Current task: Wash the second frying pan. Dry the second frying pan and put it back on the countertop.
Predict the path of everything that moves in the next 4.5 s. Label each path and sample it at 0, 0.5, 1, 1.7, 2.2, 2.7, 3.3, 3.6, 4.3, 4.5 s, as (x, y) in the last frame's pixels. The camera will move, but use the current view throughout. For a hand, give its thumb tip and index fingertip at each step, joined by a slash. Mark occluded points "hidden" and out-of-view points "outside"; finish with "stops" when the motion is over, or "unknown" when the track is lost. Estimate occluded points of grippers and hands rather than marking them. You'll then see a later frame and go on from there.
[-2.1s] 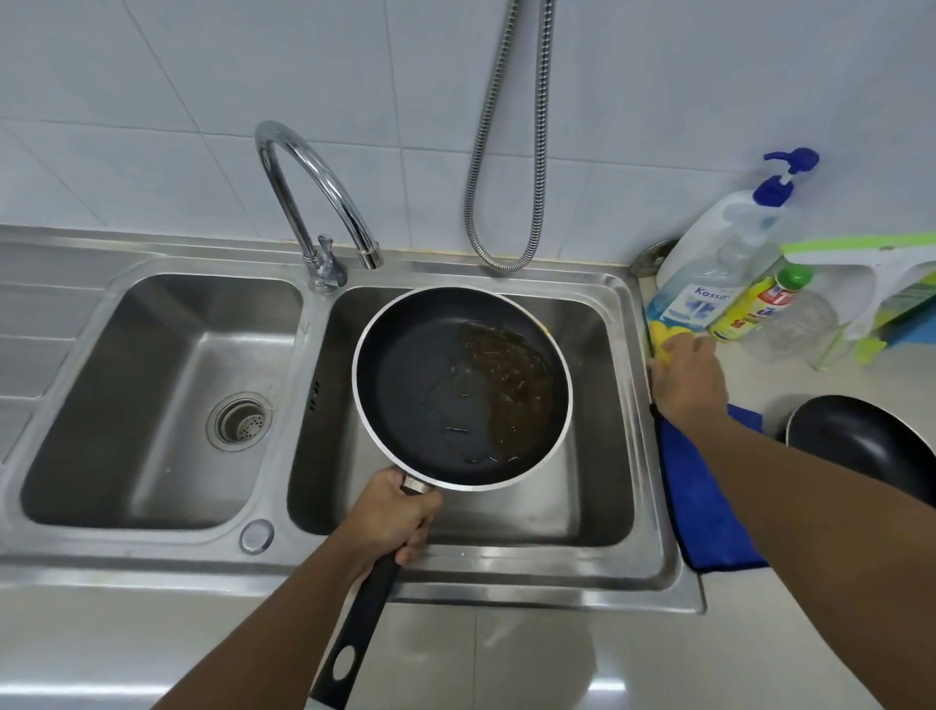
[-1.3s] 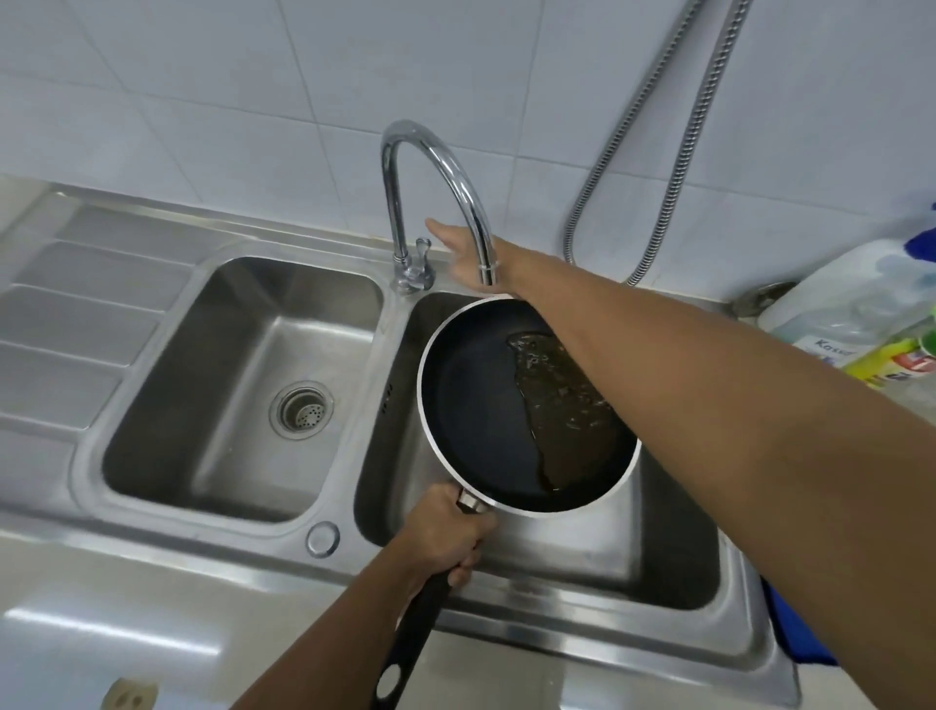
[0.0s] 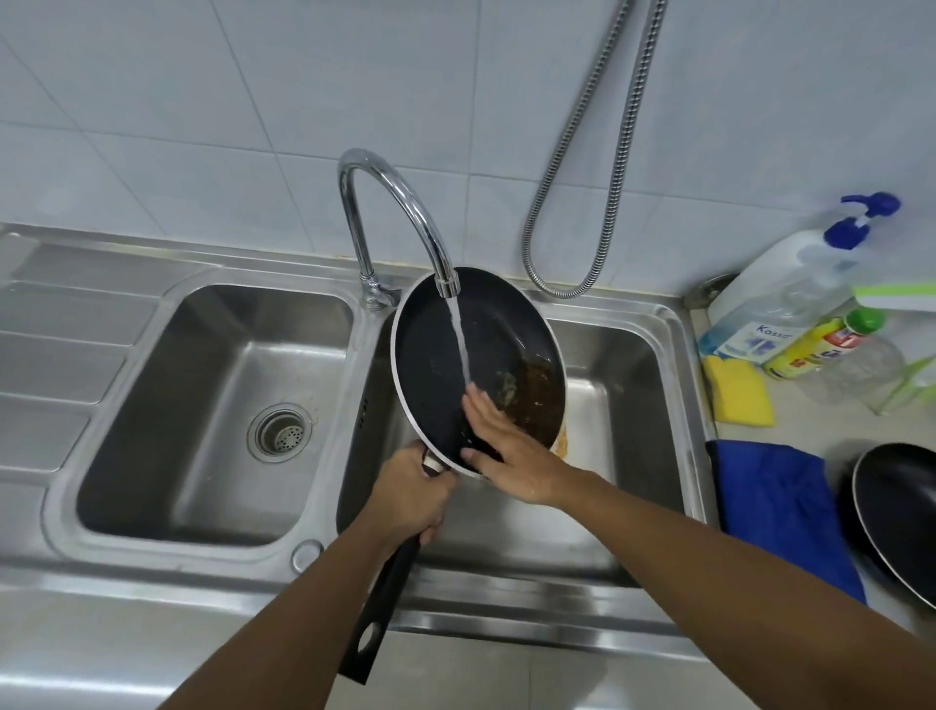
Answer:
large black frying pan with purple exterior: (478, 375) (504, 402) (496, 388) (494, 382) (491, 386) (489, 400) (477, 411) (475, 409) (510, 401) (530, 408)
chrome faucet handle: (385, 296) (385, 296) (385, 296) (385, 296) (385, 296) (385, 296) (381, 287) (389, 274) stops
left hand: (456, 468)/(454, 463) (462, 496)/(459, 501) (457, 482)/(454, 483) (452, 477)/(451, 467) (451, 480)/(449, 474) (450, 489)/(449, 488) (435, 493)/(431, 484) (435, 488)/(430, 485) (470, 482)/(453, 487) (479, 502)/(472, 515)
right hand: (466, 449)/(466, 394) (455, 361)/(478, 323) (500, 385)/(528, 369) (494, 403)/(525, 383) (435, 408)/(420, 360) (446, 395)/(430, 368) (413, 287)/(371, 284) (473, 295)/(438, 266) (606, 509)/(554, 469) (670, 494)/(661, 438)

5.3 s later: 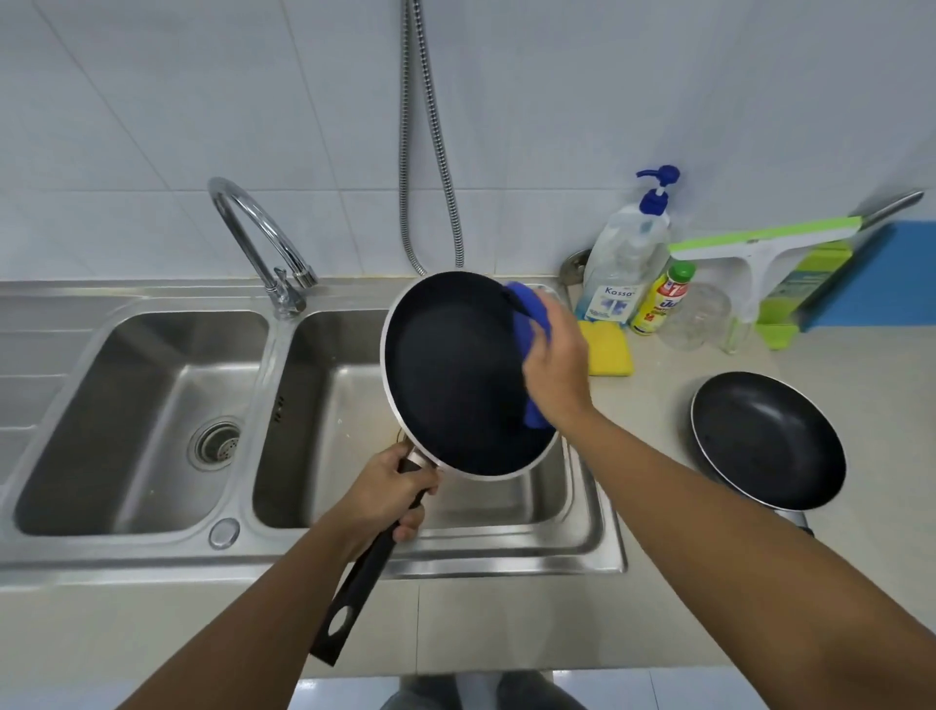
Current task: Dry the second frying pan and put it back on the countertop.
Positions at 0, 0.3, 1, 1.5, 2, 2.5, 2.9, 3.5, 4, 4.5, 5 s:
large black frying pan with purple exterior: (472, 375) (466, 352) (479, 369) (449, 342) (436, 341) (463, 366) (439, 360) (451, 337) (472, 365) (529, 355) (686, 360)
blue cloth: (529, 344) (446, 369) (463, 305) (512, 327) (456, 456) (460, 326) (444, 407) (417, 390) (624, 454) (635, 469) (635, 469)
left hand: (438, 476)/(433, 474) (434, 469)/(428, 461) (419, 471)/(427, 436) (396, 463)/(396, 443) (395, 457)/(385, 447) (402, 474)/(400, 462) (392, 471)/(382, 458) (412, 446)/(406, 434) (458, 482)/(452, 473) (548, 486)/(538, 478) (696, 481)/(677, 490)
right hand: (540, 331)/(538, 296) (406, 397)/(400, 356) (448, 313)/(440, 300) (526, 330)/(516, 284) (452, 432)/(423, 421) (469, 313)/(454, 293) (456, 439)/(416, 408) (453, 414)/(408, 392) (602, 447)/(616, 406) (652, 357)/(639, 384) (832, 394)/(825, 418)

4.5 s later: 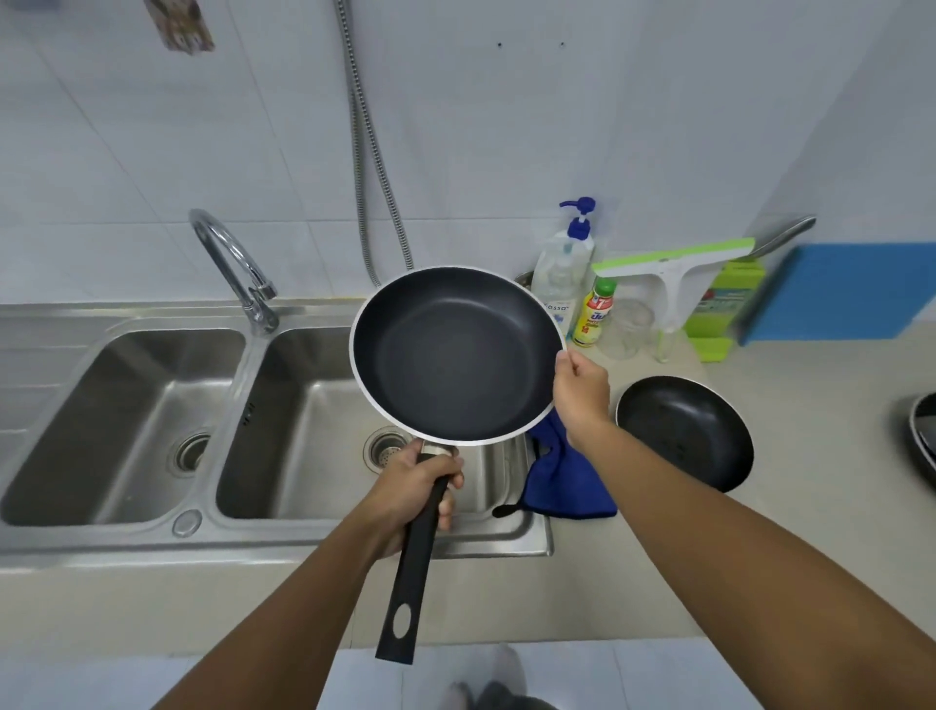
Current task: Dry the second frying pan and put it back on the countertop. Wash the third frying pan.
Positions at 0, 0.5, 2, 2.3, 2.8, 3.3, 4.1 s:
large black frying pan with purple exterior: (458, 356) (594, 359) (809, 465) (806, 466) (828, 470) stops
small black frying pan: (684, 433) (684, 433) (684, 433) (684, 433) (684, 433) (683, 435) (616, 402)
left hand: (461, 463)/(454, 457) (590, 458)/(577, 468) (868, 555)/(871, 566) (866, 554)/(861, 566) (784, 463)/(778, 457) (662, 467)/(633, 429) (575, 450)/(550, 399)
right hand: (564, 356)/(552, 379) (718, 385)/(709, 405) (890, 474)/(891, 444) (887, 475)/(890, 444) (856, 475)/(843, 432) (719, 510)/(711, 521) (631, 500)/(626, 510)

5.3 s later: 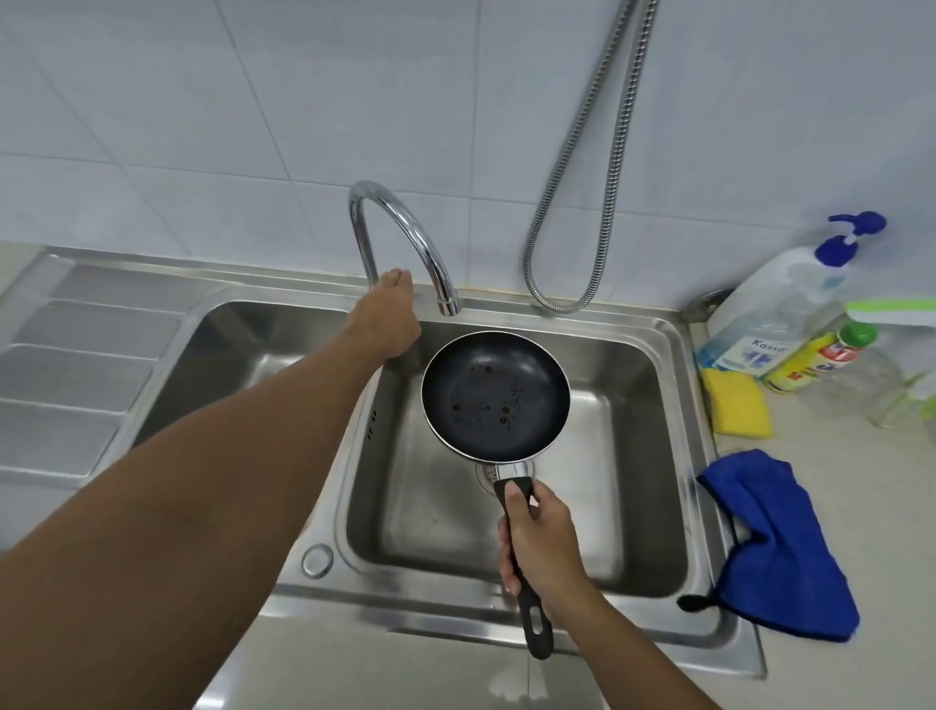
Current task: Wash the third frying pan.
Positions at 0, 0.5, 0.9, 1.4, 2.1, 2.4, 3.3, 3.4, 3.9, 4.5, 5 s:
small black frying pan: (496, 397) (482, 382) (478, 379) (455, 361) (474, 371) (483, 375) (474, 376) (471, 377) (475, 386) (494, 392) (514, 413)
yellow sponge: (736, 403) (736, 403) (736, 403) (736, 403) (721, 388) (663, 351) (422, 267) (447, 288) (488, 413) (460, 410) (477, 382)
chrome faucet handle: (398, 284) (391, 306) (393, 312) (393, 312) (393, 312) (393, 312) (394, 288) stops
left hand: (402, 314)/(399, 283) (382, 329)/(391, 301) (374, 354)/(378, 326) (484, 426)/(491, 452) (477, 436)/(478, 453) (484, 451)/(473, 459) (474, 444)/(464, 455) (472, 447)/(463, 456) (478, 456)/(469, 469) (492, 460)/(480, 473) (504, 480)/(499, 493)
right hand: (513, 490)/(503, 506) (498, 469)/(490, 486) (495, 466)/(487, 482) (461, 483)/(459, 470) (709, 404)/(731, 394) (656, 372)/(667, 347) (446, 281)/(402, 267) (463, 308)/(444, 280) (507, 428)/(486, 423) (475, 433)/(459, 422) (497, 388)/(479, 379)

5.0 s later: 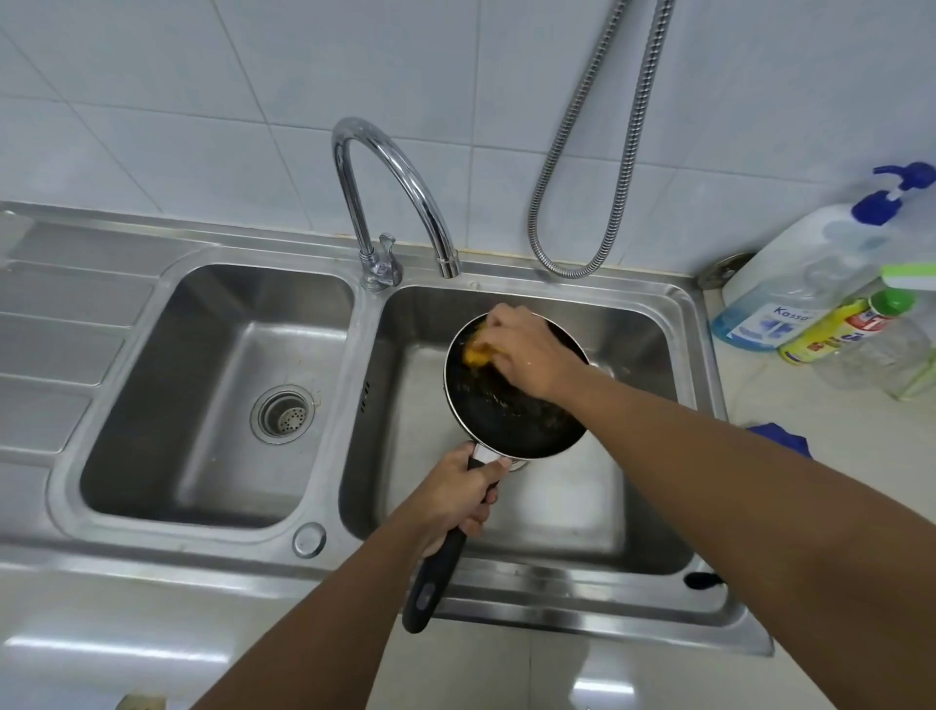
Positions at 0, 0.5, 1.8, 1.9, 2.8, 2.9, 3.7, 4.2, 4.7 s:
small black frying pan: (518, 386) (502, 388) (515, 372) (522, 375) (512, 372) (511, 368) (478, 360) (480, 358) (486, 357)
yellow sponge: (478, 353) (520, 359) (491, 326) (521, 330) (736, 358) (759, 380) stops
chrome faucet handle: (386, 250) (386, 250) (386, 250) (386, 250) (386, 250) (386, 250) (382, 266) (386, 275) (386, 275)
left hand: (507, 458)/(501, 470) (488, 462)/(484, 470) (498, 446)/(490, 454) (505, 450)/(497, 460) (513, 446)/(501, 457) (511, 442)/(502, 454) (473, 430)/(467, 441) (475, 429)/(469, 439) (472, 428)/(469, 434)
right hand: (499, 359)/(480, 349) (532, 369)/(524, 366) (478, 315)/(485, 347) (478, 324)/(486, 367) (731, 375)/(745, 365) (705, 343)/(714, 336) (433, 286)/(379, 269) (478, 334)/(455, 310) (474, 383)/(489, 337)

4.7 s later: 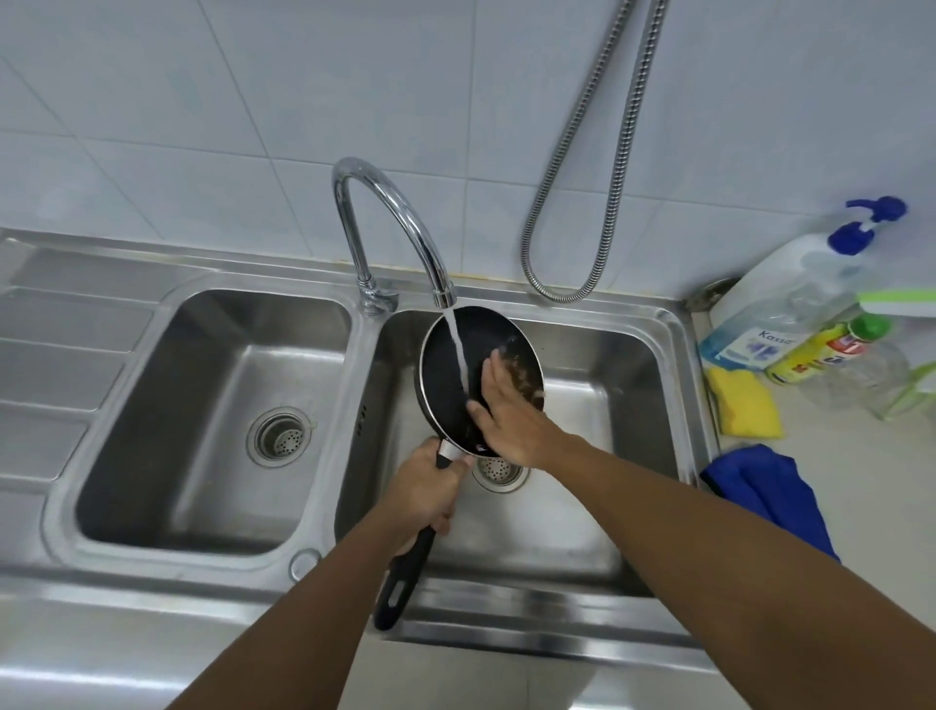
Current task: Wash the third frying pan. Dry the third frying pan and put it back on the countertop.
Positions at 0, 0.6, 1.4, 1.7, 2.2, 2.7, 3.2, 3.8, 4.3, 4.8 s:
small black frying pan: (481, 381) (487, 385) (487, 383) (484, 367) (470, 355) (448, 378) (461, 380) (488, 386) (578, 425) (647, 425)
blue cloth: (772, 495) (772, 495) (772, 495) (772, 495) (772, 495) (772, 495) (772, 495) (772, 495) (916, 626) (781, 502)
chrome faucet handle: (383, 300) (383, 300) (383, 300) (383, 300) (383, 300) (383, 300) (383, 282) stops
left hand: (468, 452)/(465, 457) (470, 453)/(466, 452) (464, 452)/(460, 445) (465, 435)/(458, 434) (447, 426)/(447, 421) (442, 445)/(440, 449) (451, 448)/(449, 456) (442, 463)/(435, 433) (559, 496)/(557, 523) (609, 511)/(591, 521)
right hand: (470, 406)/(485, 360) (479, 405)/(503, 370) (481, 380)/(497, 345) (440, 388)/(435, 334) (474, 418)/(456, 396) (495, 331)/(483, 332) (430, 277)/(412, 287) (568, 491)/(556, 437) (726, 531)/(759, 489) (616, 407)/(596, 376)

